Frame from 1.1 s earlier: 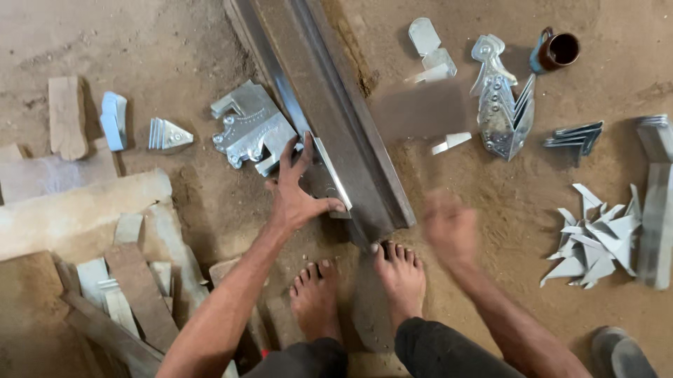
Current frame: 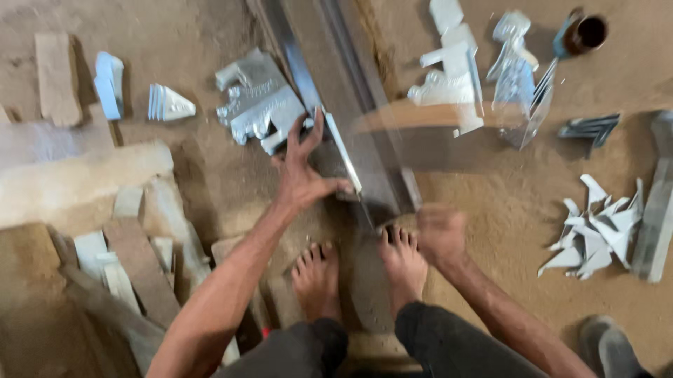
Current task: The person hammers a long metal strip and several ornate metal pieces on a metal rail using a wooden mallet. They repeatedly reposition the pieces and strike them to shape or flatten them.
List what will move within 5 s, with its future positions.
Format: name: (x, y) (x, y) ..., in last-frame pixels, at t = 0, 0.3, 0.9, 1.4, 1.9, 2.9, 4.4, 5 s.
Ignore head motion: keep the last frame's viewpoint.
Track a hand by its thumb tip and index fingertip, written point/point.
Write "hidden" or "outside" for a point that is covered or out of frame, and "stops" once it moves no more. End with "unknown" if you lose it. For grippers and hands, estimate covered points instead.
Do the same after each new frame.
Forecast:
wooden mallet: (426, 142) (393, 167) (501, 230) (480, 248) (468, 241) stops
ornate embossed metal plate: (334, 158) (335, 158) (330, 174) (449, 95) stops
ornate embossed metal plate: (262, 103) (262, 103) (262, 103) (262, 103) (265, 103) (301, 170) (307, 176) (314, 168)
left hand: (353, 194)/(319, 113) (355, 192)/(319, 109) (318, 224)/(331, 173) (348, 100)/(329, 60) (252, 116)/(205, 99) (282, 167)/(262, 146) (288, 179)/(283, 165) (294, 175)/(285, 163)
right hand: (472, 200)/(443, 208) (459, 212)/(447, 225) (506, 272)/(521, 269) (487, 263)/(494, 256) (469, 109)/(491, 84) (433, 202)/(437, 195) (370, 200)/(371, 190) (359, 176)/(362, 168)

